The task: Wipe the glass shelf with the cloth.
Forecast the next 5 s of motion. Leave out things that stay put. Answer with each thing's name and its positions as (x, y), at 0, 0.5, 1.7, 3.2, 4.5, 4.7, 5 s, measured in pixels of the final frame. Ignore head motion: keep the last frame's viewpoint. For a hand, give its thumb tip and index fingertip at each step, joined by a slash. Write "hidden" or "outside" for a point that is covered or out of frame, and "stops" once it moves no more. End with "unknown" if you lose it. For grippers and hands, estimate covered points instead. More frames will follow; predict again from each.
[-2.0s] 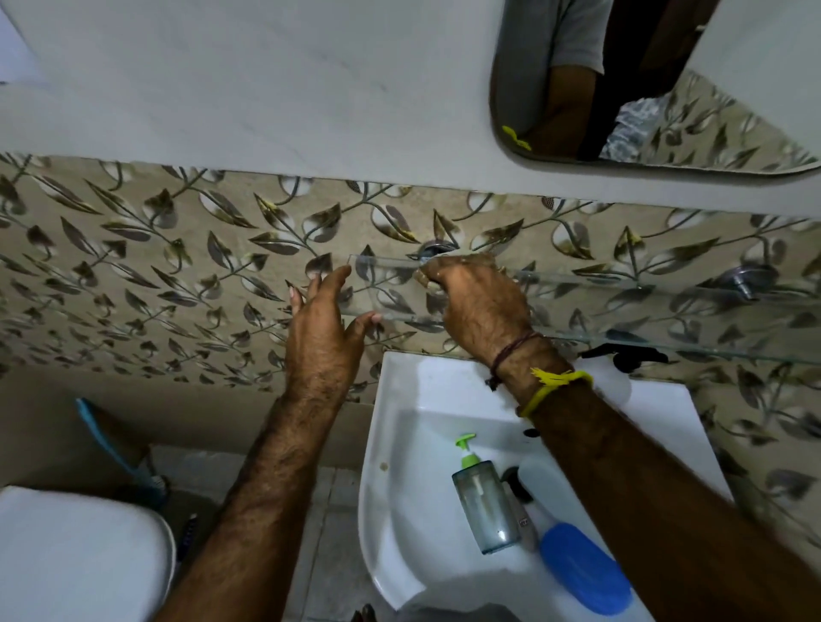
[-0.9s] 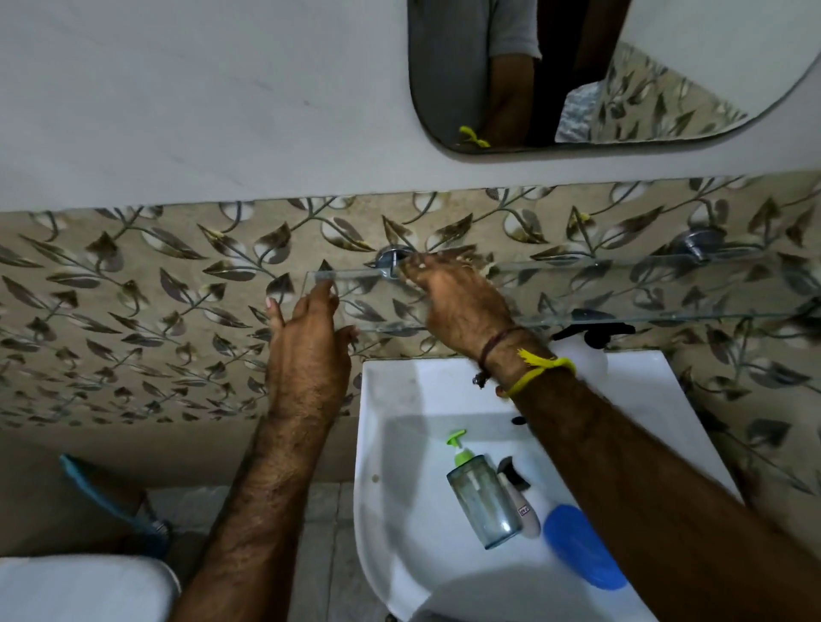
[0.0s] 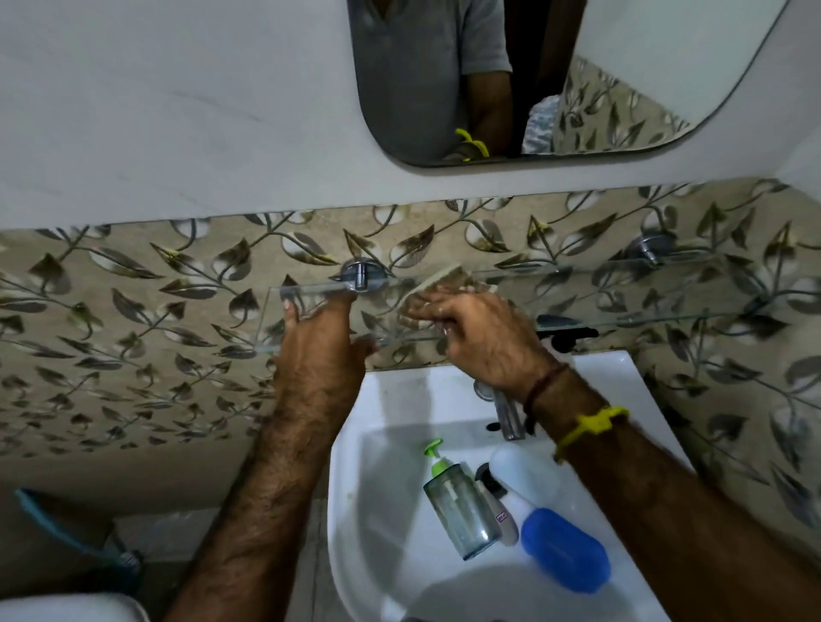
brown and beige cloth: (434, 290) (481, 273) (535, 280) (600, 276) (744, 270) (746, 277) (759, 284)
left hand: (376, 336)/(351, 285) (412, 334)/(373, 273) (480, 332)/(459, 288) (538, 333)/(525, 290) (581, 329)/(583, 288) stops
right hand: (448, 320)/(407, 299) (480, 301)/(442, 276) (542, 310)/(509, 289) (606, 302)/(573, 272) (670, 269)/(715, 258) (665, 270)/(702, 261) (671, 264)/(691, 269)

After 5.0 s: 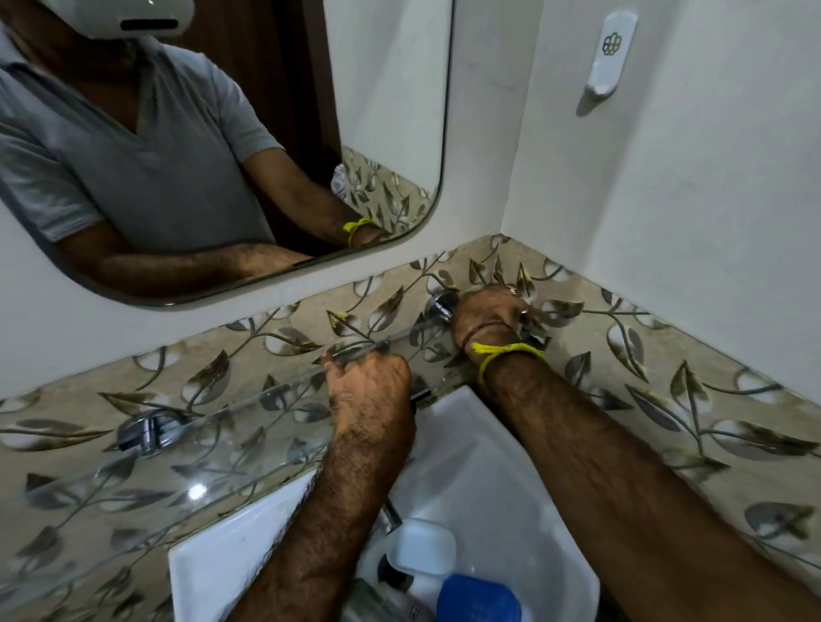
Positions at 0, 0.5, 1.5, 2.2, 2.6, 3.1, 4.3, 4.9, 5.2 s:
brown and beige cloth: (523, 312) (508, 310) (464, 354) (311, 430) (165, 502) outside (456, 502) (476, 389) (453, 411)
left hand: (403, 404)/(394, 366) (411, 406)/(391, 371) (330, 436)/(310, 397) (101, 564)/(35, 536) outside outside (358, 542)/(341, 500) (355, 518)/(338, 482) (350, 516)/(335, 479)
right hand: (463, 312)/(479, 310) (470, 326)/(464, 314) (459, 407)/(441, 357) (302, 489)/(284, 430) (150, 567)/(132, 506) outside (463, 471)/(448, 468) (469, 394)/(462, 393) (461, 451)/(445, 427)

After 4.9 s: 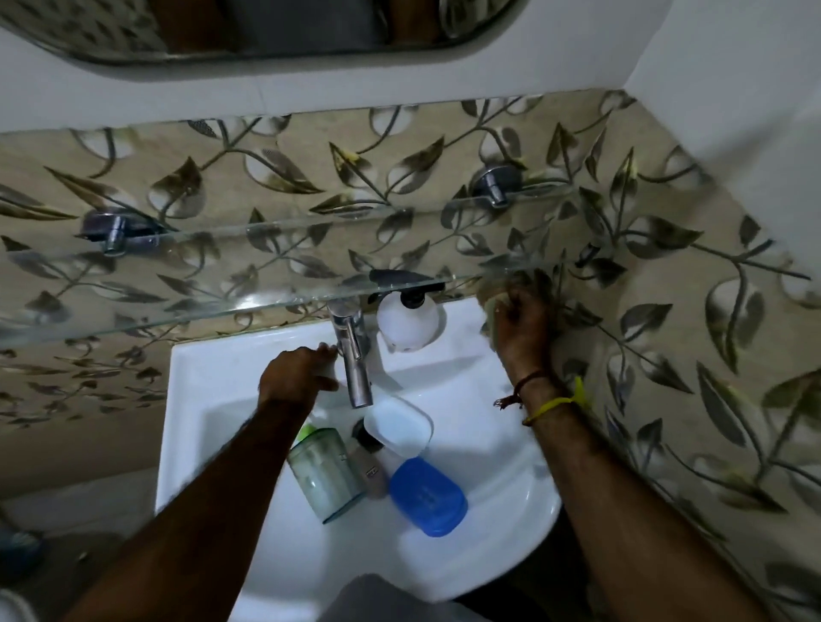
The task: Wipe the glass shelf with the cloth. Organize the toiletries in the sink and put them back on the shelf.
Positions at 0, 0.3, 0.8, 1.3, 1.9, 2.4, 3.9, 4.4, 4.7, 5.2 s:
brown and beige cloth: (504, 301) (473, 316) (479, 318) (481, 325) stops
clear soap dispenser with green pump: (325, 472) (325, 472) (325, 472) (325, 472) (325, 472) (331, 469) (131, 422) outside outside outside
small white bottle: (369, 472) (369, 472) (369, 472) (369, 472) (369, 472) (369, 472) (253, 405) (144, 220) (185, 228) (207, 251)
left hand: (336, 382)/(332, 345) (333, 379)/(330, 340) (337, 381)/(332, 344) (334, 382)/(331, 344) (305, 441)/(294, 407) (346, 445)/(290, 450) (169, 463)/(54, 407) outside outside outside
right hand: (494, 304)/(487, 301) (466, 359)/(459, 329) (471, 367)/(462, 324) (457, 381)/(456, 345) (426, 444)/(420, 426) (371, 467)/(373, 449) (224, 434)/(236, 366) (118, 265)/(85, 171) (176, 263)/(153, 199) (198, 282)/(184, 223)

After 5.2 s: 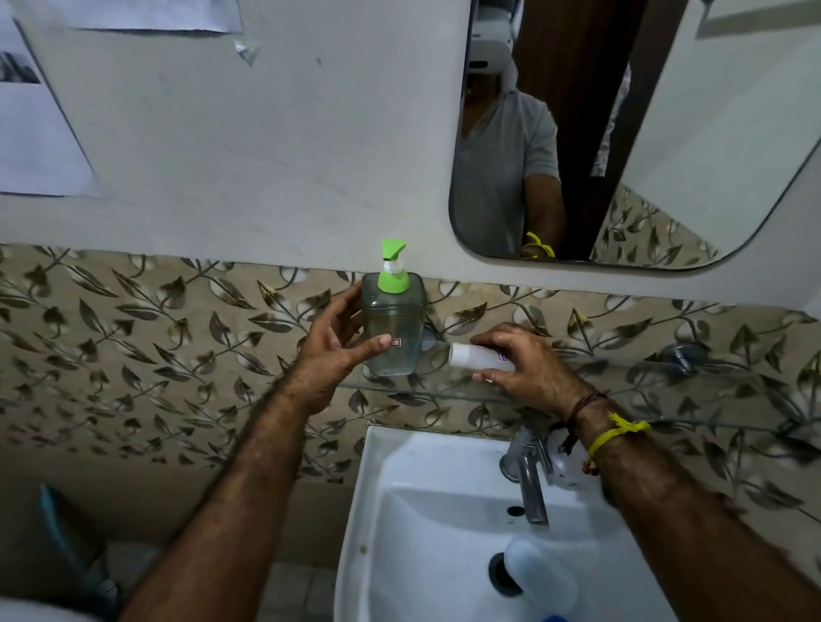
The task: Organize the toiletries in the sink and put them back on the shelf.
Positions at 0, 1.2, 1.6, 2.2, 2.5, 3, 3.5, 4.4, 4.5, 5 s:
blue soap case base: outside outside outside outside outside (499, 615) (499, 590) (499, 604) (500, 607) (491, 608)
white soap case lid: (540, 573) (540, 573) (540, 573) (537, 567) (532, 570) (549, 576) (548, 594) (514, 603) (514, 607) (507, 613)
left hand: (388, 350)/(370, 291) (464, 495)/(449, 467) (497, 586)/(487, 589) outside outside (493, 574)/(491, 597) (503, 539)/(480, 548) (511, 554)/(491, 543) stops
right hand: (475, 376)/(473, 338) (565, 471)/(574, 483) (595, 600)/(603, 587) (561, 563)/(570, 551) (563, 566)/(565, 567) (559, 580)/(550, 569) (577, 560)/(535, 570) (516, 574)/(508, 567) (515, 576)/(507, 568) (508, 583)/(498, 572)

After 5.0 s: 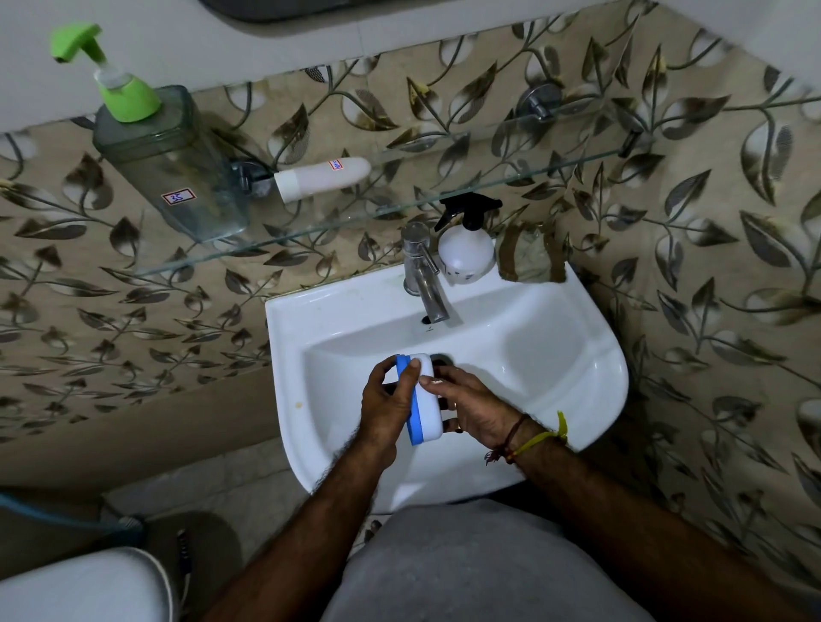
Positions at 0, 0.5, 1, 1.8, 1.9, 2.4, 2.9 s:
blue soap case base: (409, 400) (408, 396) (403, 369) (415, 190) (414, 184) (427, 181) (427, 181)
white soap case lid: (427, 398) (424, 396) (412, 357) (415, 162) (413, 154) (428, 144) (428, 144)
left hand: (415, 359)/(405, 357) (416, 353)/(401, 355) (406, 326)/(384, 332) (336, 257)/(335, 262) (331, 260)/(327, 261) (318, 241)/(309, 242) (316, 262)/(300, 225)
right hand: (420, 377)/(415, 371) (416, 375)/(411, 367) (403, 374)/(398, 337) (439, 200)/(416, 136) (440, 196)/(414, 138) (458, 189)/(431, 125) (461, 209)/(451, 149)

